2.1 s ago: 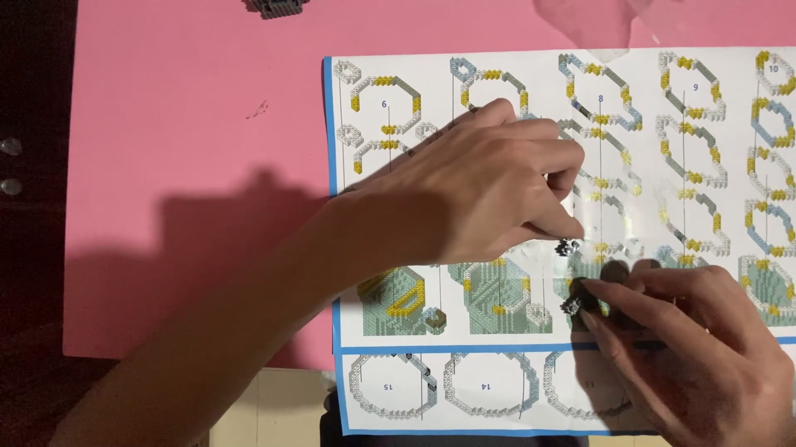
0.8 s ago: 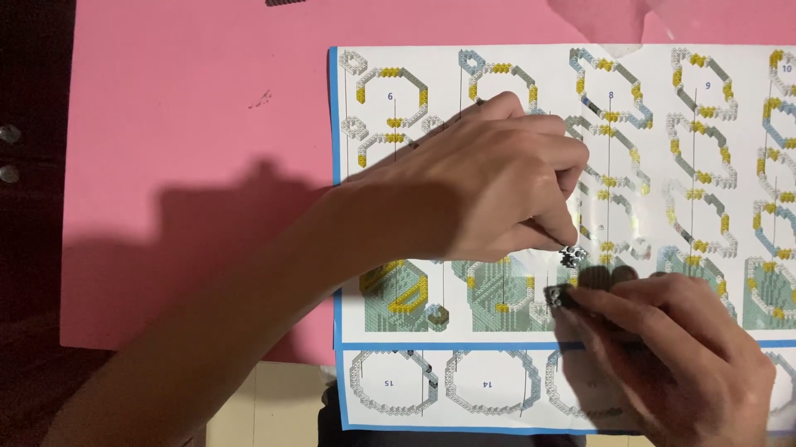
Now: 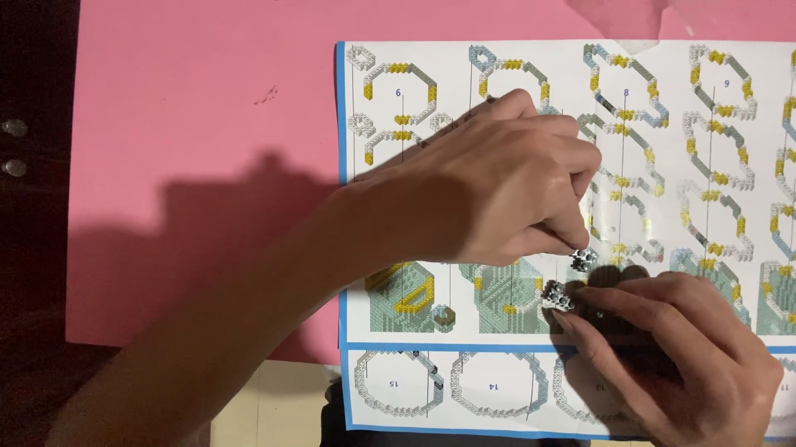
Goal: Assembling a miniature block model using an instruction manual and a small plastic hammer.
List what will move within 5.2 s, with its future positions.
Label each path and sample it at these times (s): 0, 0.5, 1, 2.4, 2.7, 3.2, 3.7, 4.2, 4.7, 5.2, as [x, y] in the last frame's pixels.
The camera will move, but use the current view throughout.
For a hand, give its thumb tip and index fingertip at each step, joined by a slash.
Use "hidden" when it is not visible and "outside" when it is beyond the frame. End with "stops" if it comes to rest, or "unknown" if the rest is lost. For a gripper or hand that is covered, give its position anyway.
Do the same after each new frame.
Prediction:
dark gray block assembly: [583, 260] [583, 262] [585, 263] [588, 253] [586, 255] [560, 198] [602, 173] [590, 275] [575, 406] [573, 357]
left hand: [548, 257]/[564, 241] [546, 246]/[539, 224] [564, 257]/[571, 246] [579, 249]/[544, 233] [589, 243]/[596, 245] [604, 217]/[581, 207] [591, 188]/[592, 148] [697, 252]/[648, 290] [582, 425]/[575, 412] [558, 379]/[517, 390]
right hand: [558, 309]/[580, 294] [559, 303]/[576, 297] [585, 316]/[582, 291] [631, 288]/[632, 261] [592, 263]/[610, 249] [664, 288]/[667, 295] [656, 259]/[658, 258] [712, 367]/[717, 314] [574, 413]/[563, 382] [575, 370]/[591, 340]

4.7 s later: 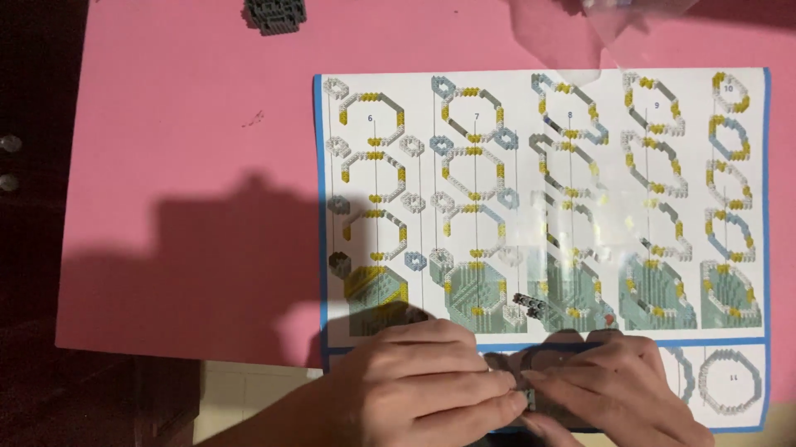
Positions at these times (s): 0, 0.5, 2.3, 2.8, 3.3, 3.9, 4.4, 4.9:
dark gray block assembly: [526, 397] [534, 357] [498, 430] [503, 437] [487, 415] [481, 401] [469, 392] [490, 382]
left hand: [523, 410]/[517, 398] [509, 373]/[475, 385] [513, 420]/[501, 433] [498, 408]/[500, 428] [477, 405]/[500, 425] [489, 401]/[506, 382] [479, 384]/[502, 364] [485, 398]/[510, 375]
right hand: [531, 407]/[522, 379] [537, 369]/[550, 340] [505, 435]/[485, 446] [524, 432]/[496, 409] [540, 432]/[526, 406] [511, 440]/[490, 421] [519, 427]/[504, 409] [540, 415]/[522, 398]

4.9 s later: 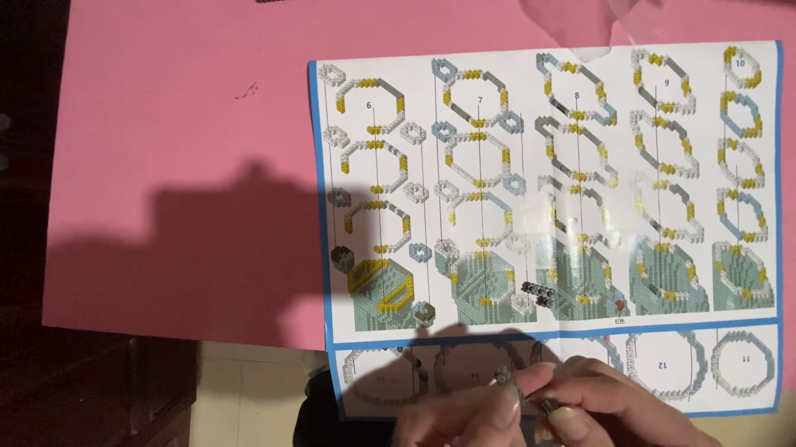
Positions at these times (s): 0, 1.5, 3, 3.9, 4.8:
dark gray block assembly: [504, 379] [545, 362] [545, 338] [545, 372] [540, 356]
left hand: [501, 397]/[524, 371] [547, 375]/[563, 335] [532, 334]/[544, 319] [536, 362]/[550, 340] [535, 340]/[555, 342]
right hand: [556, 411]/[536, 393] [569, 380]/[539, 366] [560, 357]/[548, 341] [558, 387]/[540, 364] [549, 364]/[537, 357]

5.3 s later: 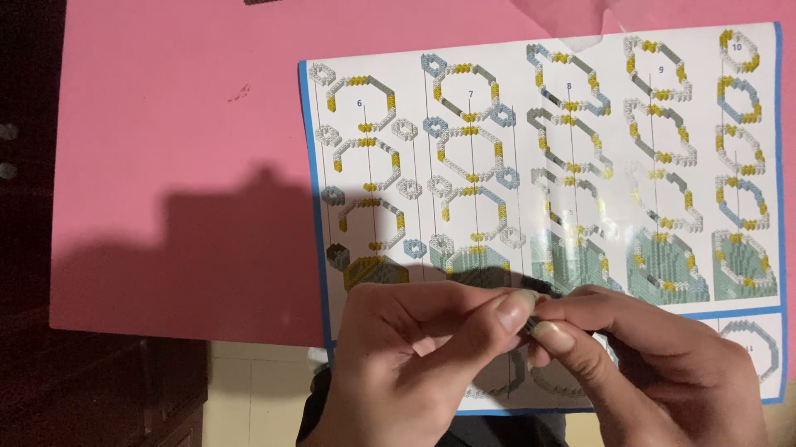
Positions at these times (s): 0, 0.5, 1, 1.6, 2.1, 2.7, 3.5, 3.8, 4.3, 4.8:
dark gray block assembly: [530, 323] [528, 277] [530, 263] hidden hidden [572, 284] [685, 211] [625, 144] [606, 127] [602, 127]
left hand: [522, 304]/[542, 331] [522, 263]/[541, 269] [527, 248]/[544, 254] [588, 241]/[584, 233] [579, 210]/[595, 226] [592, 242]/[606, 269] [665, 215]/[676, 199] [612, 145]/[615, 141] [592, 125]/[590, 122] [582, 137]/[597, 122]
right hand: [538, 332]/[532, 325] [533, 283]/[526, 297] [540, 267]/[525, 267] [548, 267]/[541, 250] [553, 249]/[547, 238] [538, 298]/[557, 275] [706, 280]/[707, 268] outside outside outside

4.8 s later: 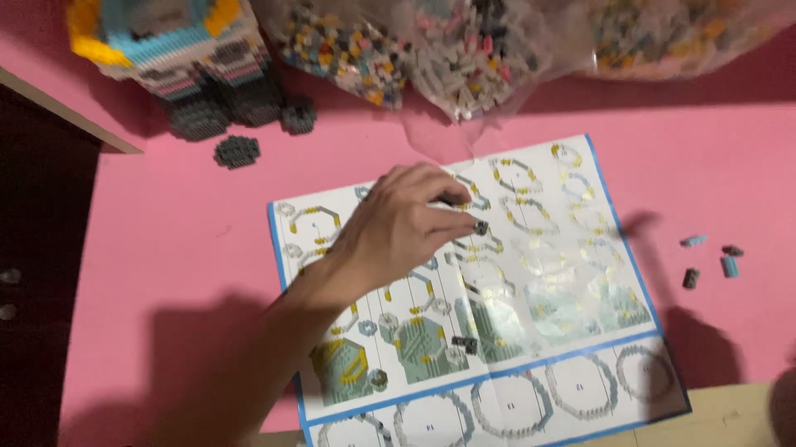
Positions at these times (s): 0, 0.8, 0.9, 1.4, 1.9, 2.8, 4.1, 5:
small black plastic hammer: [691, 250] [531, 251] [518, 252] [515, 255] [519, 255] [679, 211] [668, 219] [668, 219]
dark gray block assembly: [480, 227] [480, 233] [478, 234] [477, 234] [479, 232] [497, 249] [463, 371] [463, 371]
left hand: [470, 235]/[475, 225] [460, 235]/[468, 229] [461, 238]/[469, 230] [455, 231]/[467, 232] [459, 233]/[469, 230] [486, 255]/[485, 259] [421, 324]/[405, 277] [393, 217]/[374, 207]
right hand: [795, 311]/[764, 325] [592, 304]/[601, 337] [578, 304]/[599, 339] [577, 304]/[599, 348] [588, 305]/[612, 356] [717, 241]/[712, 261] unknown

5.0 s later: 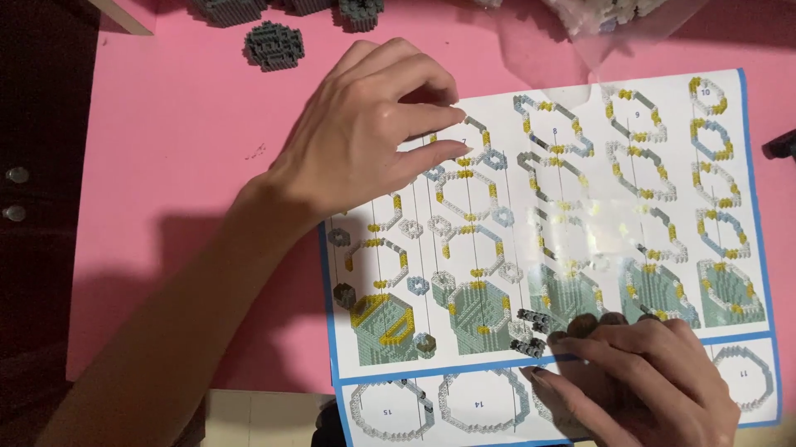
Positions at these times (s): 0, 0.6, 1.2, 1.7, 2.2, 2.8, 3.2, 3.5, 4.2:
dark gray block assembly: [535, 320] [535, 320] [535, 320] [535, 320] [545, 304] [557, 267] [553, 261] [553, 256] [554, 266]
small dark gray brick: outside outside outside [740, 304] [607, 335] [609, 312] [604, 281] [589, 259] [591, 277]
left hand: [469, 147]/[448, 131] [472, 144]/[458, 127] [484, 170]/[484, 127] [541, 329]/[550, 310] [546, 299]/[557, 293] [562, 278]/[577, 263] [548, 268]/[568, 250] [538, 265]/[557, 247] [544, 274]/[561, 254]
right hand: [533, 366]/[566, 348] [568, 385]/[592, 346] outside outside [587, 357]/[608, 334] [599, 331]/[605, 312] [590, 298]/[600, 270] [580, 280]/[575, 261] [570, 299]/[575, 278]

